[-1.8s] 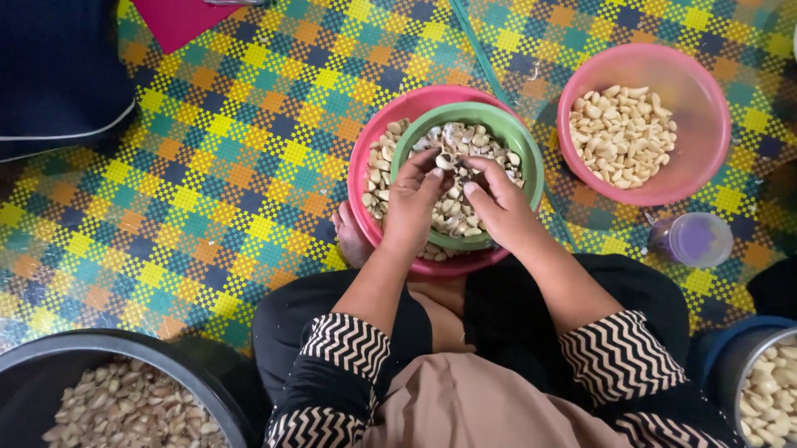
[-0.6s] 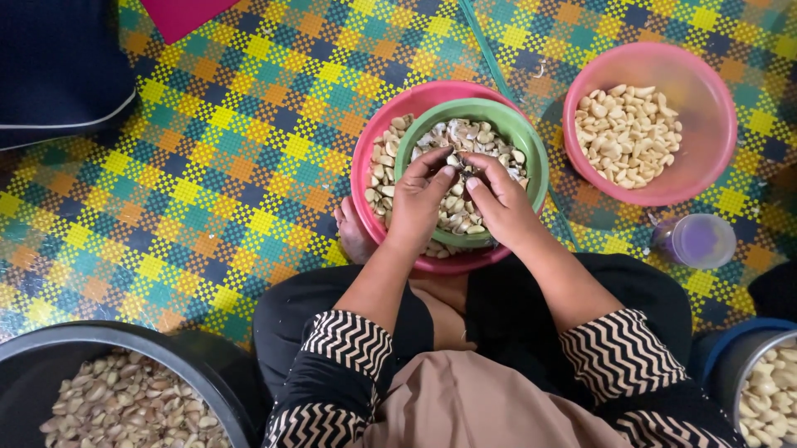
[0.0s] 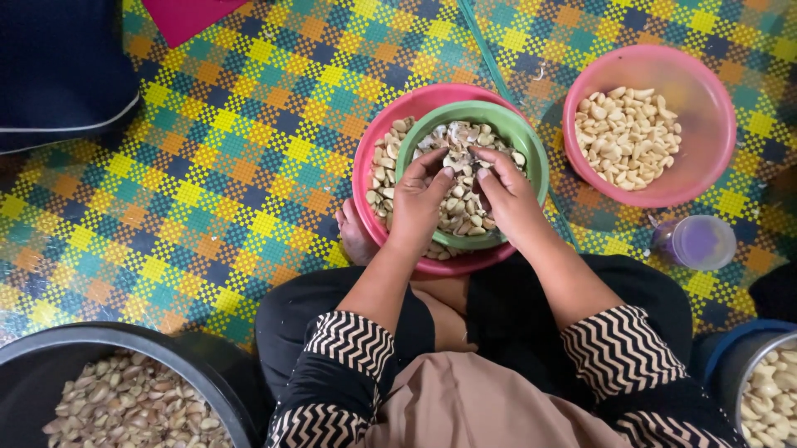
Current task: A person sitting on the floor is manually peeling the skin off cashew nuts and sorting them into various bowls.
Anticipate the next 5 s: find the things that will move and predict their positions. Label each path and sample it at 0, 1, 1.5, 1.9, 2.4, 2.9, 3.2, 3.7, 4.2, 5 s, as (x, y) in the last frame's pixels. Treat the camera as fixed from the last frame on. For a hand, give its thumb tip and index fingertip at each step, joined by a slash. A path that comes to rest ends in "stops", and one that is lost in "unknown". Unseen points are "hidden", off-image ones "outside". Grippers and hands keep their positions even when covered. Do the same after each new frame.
small dark peeling knife: (481, 165) (476, 169) (478, 171) (471, 174) (471, 173) (484, 173) (482, 177) (490, 169) (465, 181) (472, 175)
right hand: (485, 172)/(474, 152) (481, 175)/(469, 158) (480, 181)/(477, 152) (477, 183)/(467, 162) (478, 180)/(465, 162) (482, 180)/(477, 164) (483, 186)/(478, 161) (486, 179)/(484, 154) (464, 191)/(461, 165) (475, 185)/(463, 167)

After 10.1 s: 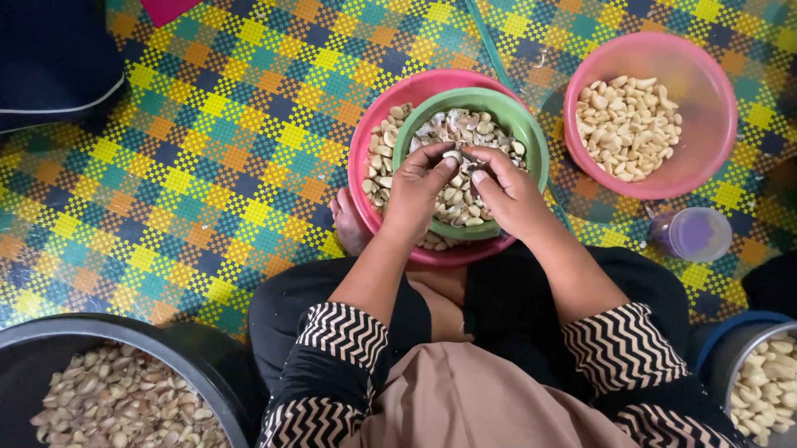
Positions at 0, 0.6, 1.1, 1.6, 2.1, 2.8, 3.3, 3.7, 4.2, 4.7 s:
small dark peeling knife: (471, 165) (476, 166) (472, 167) (471, 167) (472, 165) (469, 166) (480, 158) (505, 158) (474, 173) (535, 124)
left hand: (453, 160)/(450, 144) (454, 162)/(449, 142) (457, 164)/(453, 142) (452, 159)/(450, 140) (445, 159)/(447, 145) (443, 158)/(445, 146) (452, 166)/(451, 145) (447, 164)/(442, 140) (457, 173)/(450, 147) (400, 158)/(353, 128)
right hand: (479, 177)/(463, 153) (483, 176)/(472, 151) (481, 178)/(468, 155) (482, 176)/(470, 153) (481, 171)/(468, 156) (474, 174)/(463, 152) (488, 168)/(474, 148) (489, 166)/(497, 160) (475, 181)/(467, 158) (525, 136)/(521, 113)

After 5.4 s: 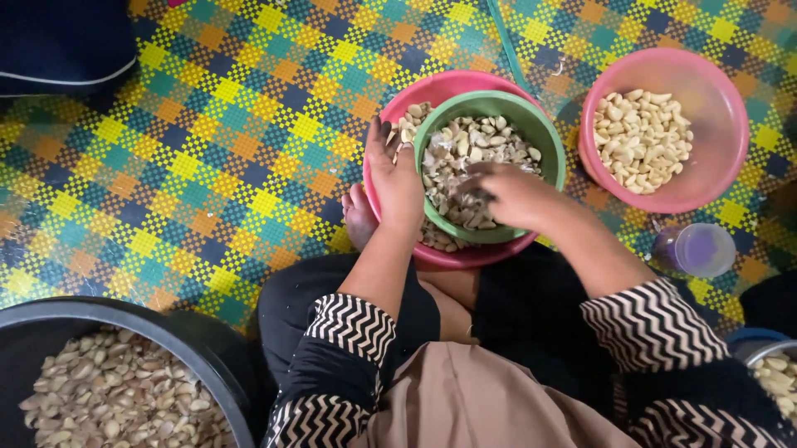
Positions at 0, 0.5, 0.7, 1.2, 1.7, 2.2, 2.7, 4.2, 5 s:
small dark peeling knife: (562, 135) (565, 139) (572, 134) (574, 135) (572, 131) (527, 126) (500, 136) (500, 158) (483, 158)
left hand: (407, 150)/(369, 119) (419, 162)/(407, 139) (414, 163)/(401, 133) (406, 179)/(392, 142) (408, 177)/(397, 146) (440, 174)/(446, 136) (475, 179)/(476, 148) (459, 150)/(459, 131) (467, 162)/(465, 138)
right hand: (499, 201)/(481, 197) (553, 139)/(559, 147) (558, 134)/(557, 136) (562, 133)/(561, 146) (560, 123)/(561, 136) (531, 137)/(526, 114) (500, 150)/(501, 132) (506, 166)/(494, 146) (487, 172)/(481, 147)

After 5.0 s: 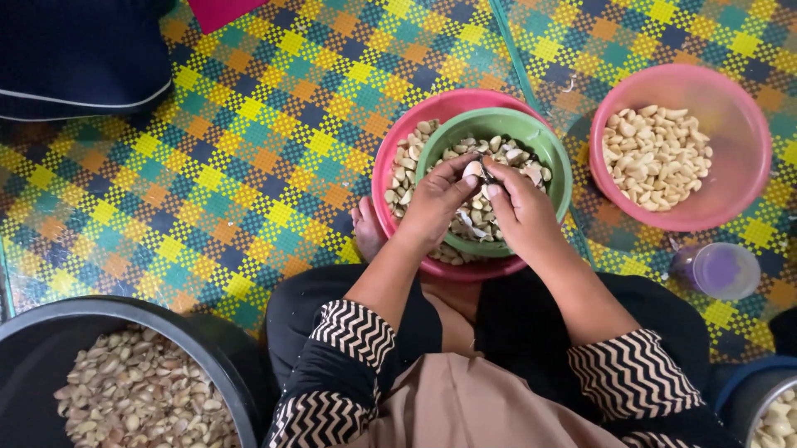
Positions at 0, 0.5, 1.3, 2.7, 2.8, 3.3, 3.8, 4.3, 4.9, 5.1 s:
small dark peeling knife: (488, 177) (506, 163) (487, 176) (490, 171) (494, 170) (516, 178) (493, 182) stops
left hand: (474, 180)/(473, 156) (470, 176)/(474, 153) (472, 182)/(470, 158) (478, 180)/(472, 159) (482, 183)/(475, 162) (467, 172)/(459, 145) (473, 180)/(474, 152) stops
right hand: (492, 190)/(486, 166) (514, 174)/(503, 152) (494, 188)/(484, 163) (496, 180)/(484, 163) (498, 179)/(485, 160) (504, 183)/(506, 166) (494, 191)/(489, 162) stops

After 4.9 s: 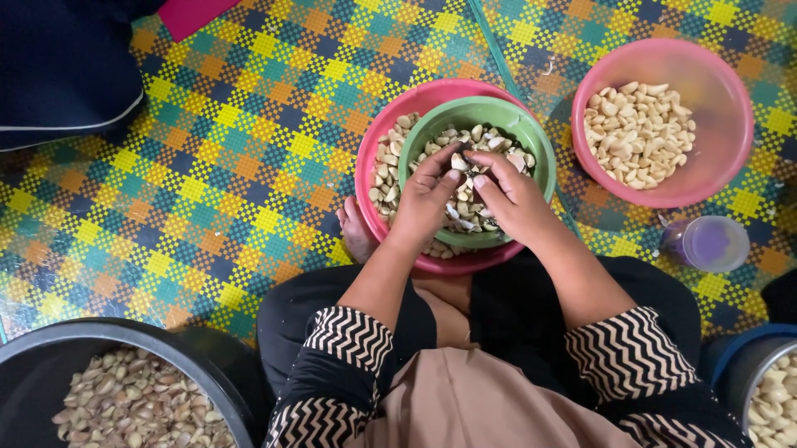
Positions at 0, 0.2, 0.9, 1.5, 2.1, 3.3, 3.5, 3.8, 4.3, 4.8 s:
small dark peeling knife: (477, 172) (475, 171) (508, 144) (476, 167) (481, 163) (506, 165) (493, 174) (496, 160) (482, 177) (479, 174)
right hand: (477, 180)/(464, 157) (476, 179)/(465, 158) (511, 155)/(503, 141) (477, 177)/(471, 153) (488, 167)/(474, 156) (497, 175)/(494, 150) (482, 187)/(478, 153) (496, 167)/(486, 148) (478, 188)/(475, 160) (480, 183)/(473, 159)

